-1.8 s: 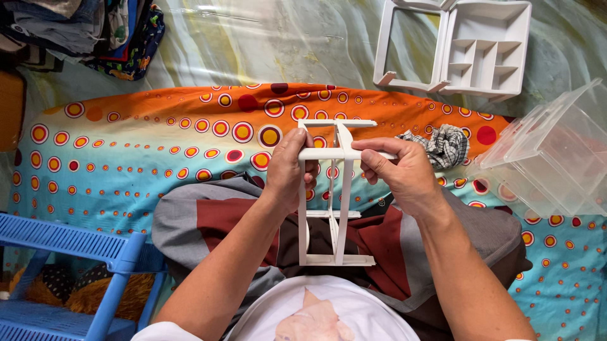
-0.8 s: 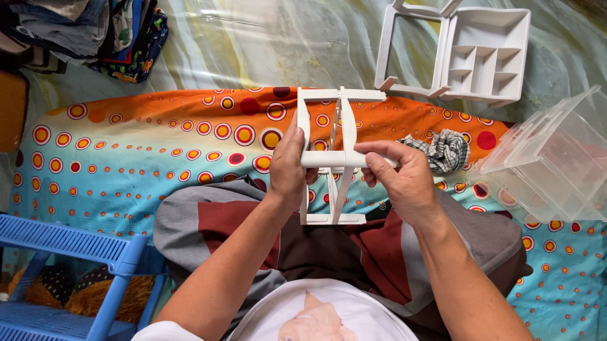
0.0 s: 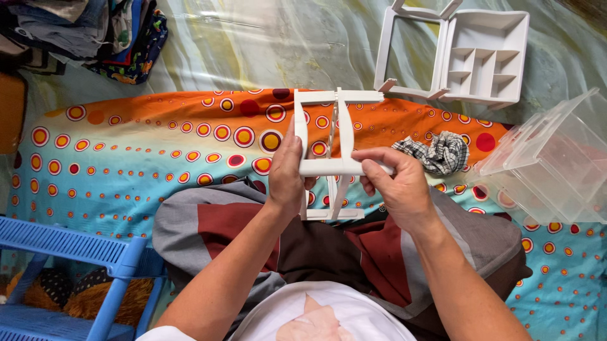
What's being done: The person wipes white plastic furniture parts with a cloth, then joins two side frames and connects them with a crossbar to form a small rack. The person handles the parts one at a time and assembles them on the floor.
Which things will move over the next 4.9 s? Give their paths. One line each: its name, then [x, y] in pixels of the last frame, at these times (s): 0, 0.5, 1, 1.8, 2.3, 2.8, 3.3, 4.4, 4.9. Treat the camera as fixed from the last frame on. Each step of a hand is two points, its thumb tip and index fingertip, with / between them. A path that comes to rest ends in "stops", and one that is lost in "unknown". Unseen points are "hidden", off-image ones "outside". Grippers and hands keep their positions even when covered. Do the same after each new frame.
white plastic two-tier rack frame: [329, 157] [340, 155] [334, 173] [333, 184] [335, 175] [337, 176] [338, 180] [338, 182] [311, 134]
black and white checkered cloth: [441, 153] [441, 153] [441, 153] [441, 153] [441, 153] [441, 153] [441, 153] [441, 153] [413, 151]
left hand: [294, 137]/[301, 113] [310, 169]/[306, 132] [311, 134]/[305, 104] [310, 146]/[305, 119] [305, 125]/[313, 117] [313, 126]/[320, 117] [315, 130]/[319, 127] [314, 134]/[320, 124] [251, 103]/[257, 94]
right hand: [364, 166]/[354, 157] [373, 150]/[361, 145] [360, 146]/[354, 150] [373, 135]/[367, 126] [369, 126]/[361, 124] [372, 127]/[362, 126] [369, 132]/[359, 129] [381, 123]/[365, 127] [413, 143]/[429, 126]

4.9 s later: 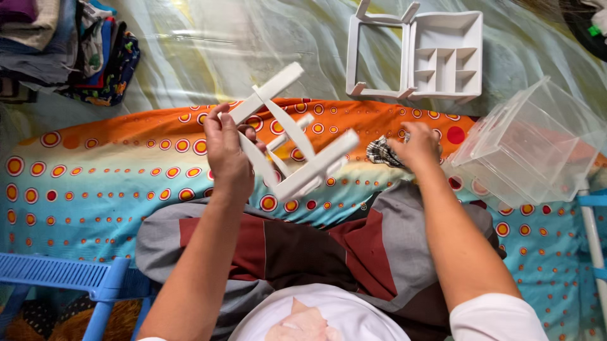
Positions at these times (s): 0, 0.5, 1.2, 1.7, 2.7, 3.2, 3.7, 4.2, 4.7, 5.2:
white plastic two-tier rack frame: [287, 140] [283, 122] [281, 126] [314, 132] [324, 146] [321, 148] [311, 147] [319, 147] [321, 146] [320, 141]
black and white checkered cloth: [389, 151] [377, 145] [342, 153] [322, 171] [295, 164] [289, 182] [337, 180] [329, 180] [365, 141] [344, 196]
left hand: [224, 114]/[229, 105] [248, 139]/[232, 125] [250, 151]/[243, 145] [284, 162]/[241, 131] [296, 194]/[279, 137] [296, 197]/[278, 144] [291, 190]/[268, 140] [298, 191]/[279, 141] [299, 193]/[279, 140] [298, 186]/[276, 137]
right hand: [390, 142]/[404, 125] [393, 126]/[396, 116] [336, 146]/[344, 119] [322, 174]/[322, 150] [304, 172]/[300, 142] [288, 158]/[280, 126] [339, 150]/[342, 124] [330, 153]/[328, 125] [362, 113]/[361, 88] [349, 175]/[352, 149]

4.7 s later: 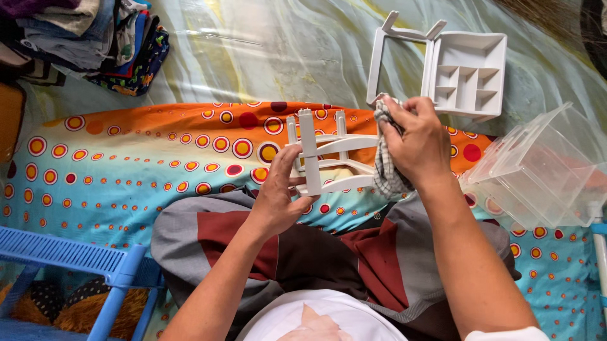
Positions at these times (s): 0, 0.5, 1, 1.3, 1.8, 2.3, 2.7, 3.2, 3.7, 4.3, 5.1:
white plastic two-tier rack frame: [341, 153] [340, 149] [340, 152] [340, 151] [322, 146] [350, 135] [346, 159] [348, 156] [335, 162] [344, 156] [335, 157]
black and white checkered cloth: [387, 152] [363, 203] [341, 209] [340, 209] [359, 201] [363, 189] [317, 207] [311, 191] [370, 167] [314, 197] [341, 203]
left hand: [315, 197]/[302, 144] [315, 190]/[298, 142] [317, 191]/[301, 140] [317, 194]/[300, 144] [295, 190]/[278, 141] [308, 182]/[282, 125] [307, 168]/[303, 149] [295, 170]/[288, 147] [294, 171]/[287, 147] [293, 170]/[285, 147] [289, 169]/[275, 142]
right hand: [382, 126]/[384, 102] [365, 184]/[370, 158] [342, 194]/[344, 168] [338, 192]/[339, 166] [369, 183]/[373, 163] [365, 166]/[372, 157] [314, 213]/[322, 189] [307, 199]/[311, 176] [365, 152]/[370, 137] [315, 191]/[310, 167] [338, 198]/[340, 174]

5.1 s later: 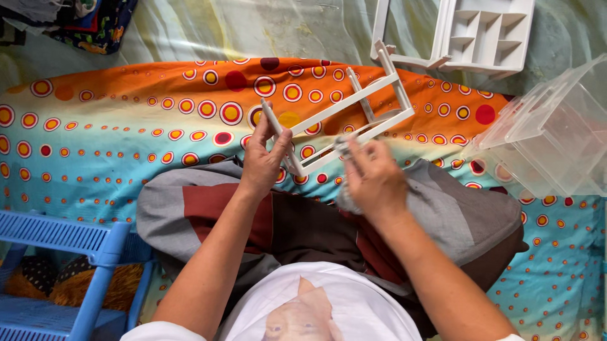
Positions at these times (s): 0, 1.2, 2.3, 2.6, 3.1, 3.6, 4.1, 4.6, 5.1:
white plastic two-tier rack frame: [340, 118] [358, 133] [357, 136] [351, 136] [329, 117] [339, 126] [348, 117] [363, 98] [366, 115]
black and white checkered cloth: [346, 170] [334, 227] [331, 191] [389, 163] [402, 148] [443, 140] [420, 152] [398, 158] [331, 157]
left hand: [288, 133]/[271, 102] [312, 153]/[295, 115] [313, 159]/[295, 118] [303, 152]/[285, 116] [313, 138]/[280, 95] [280, 114]/[261, 78] [285, 114]/[257, 80] [317, 130]/[326, 108] [325, 156]/[333, 134]
right hand: [344, 165]/[346, 138] [319, 201]/[320, 179] [325, 167]/[320, 144] [396, 135]/[398, 115] [406, 122]/[414, 102] [454, 107]/[458, 100] [422, 119]/[427, 105] [403, 122]/[403, 106] [331, 157]/[326, 128]

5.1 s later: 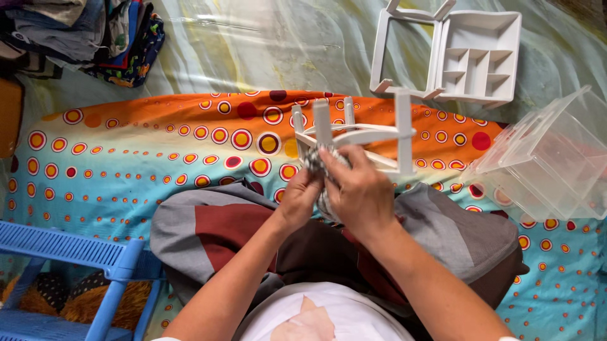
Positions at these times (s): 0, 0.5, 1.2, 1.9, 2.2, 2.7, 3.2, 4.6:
white plastic two-tier rack frame: [358, 140] [352, 138] [349, 135] [337, 132] [340, 132] [344, 132] [342, 131] [310, 119]
black and white checkered cloth: [324, 175] [322, 184] [320, 201] [392, 179] [366, 176] [337, 191] [350, 198] [411, 143]
left hand: [322, 177]/[330, 157] [312, 171]/[321, 153] [309, 160]/[319, 145] [297, 162]/[303, 151] [308, 176]/[311, 161] [316, 178]/[317, 163] [311, 167]/[312, 152] [302, 174]/[303, 158]
right hand: [324, 176]/[319, 150] [329, 163]/[324, 130] [323, 182]/[326, 147] [408, 162]/[414, 139] [367, 163]/[372, 141] [334, 161]/[341, 149] [345, 182]/[352, 167] [409, 133]/[424, 131]

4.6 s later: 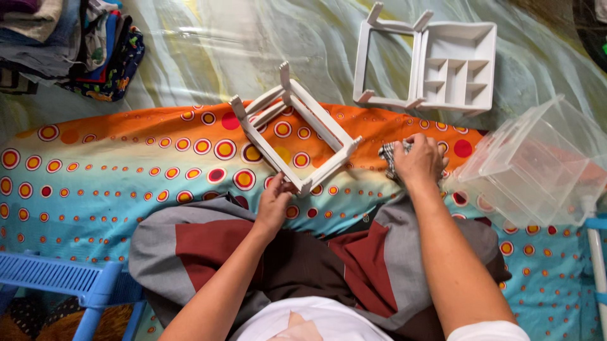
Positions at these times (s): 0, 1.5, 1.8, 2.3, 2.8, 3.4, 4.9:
white plastic two-tier rack frame: [296, 133] [259, 139] [262, 144] [264, 144] [274, 142] [277, 146] [277, 146]
black and white checkered cloth: [396, 156] [409, 180] stops
white plastic single-tier frame with four legs: [389, 63] [364, 51] [349, 99] [341, 135] [344, 131] [347, 114] [276, 127]
left hand: [290, 188]/[290, 172] [253, 162]/[251, 158] [241, 164]/[242, 161] [230, 169]/[240, 163] [238, 164]/[240, 152] [269, 162]/[267, 149] [243, 159]/[247, 140]
right hand: [396, 143]/[410, 140] [377, 110]/[380, 108] [384, 147]/[386, 144] [377, 171]/[380, 169] [394, 171]/[397, 168] [356, 184]/[360, 182] [324, 120]/[316, 122]

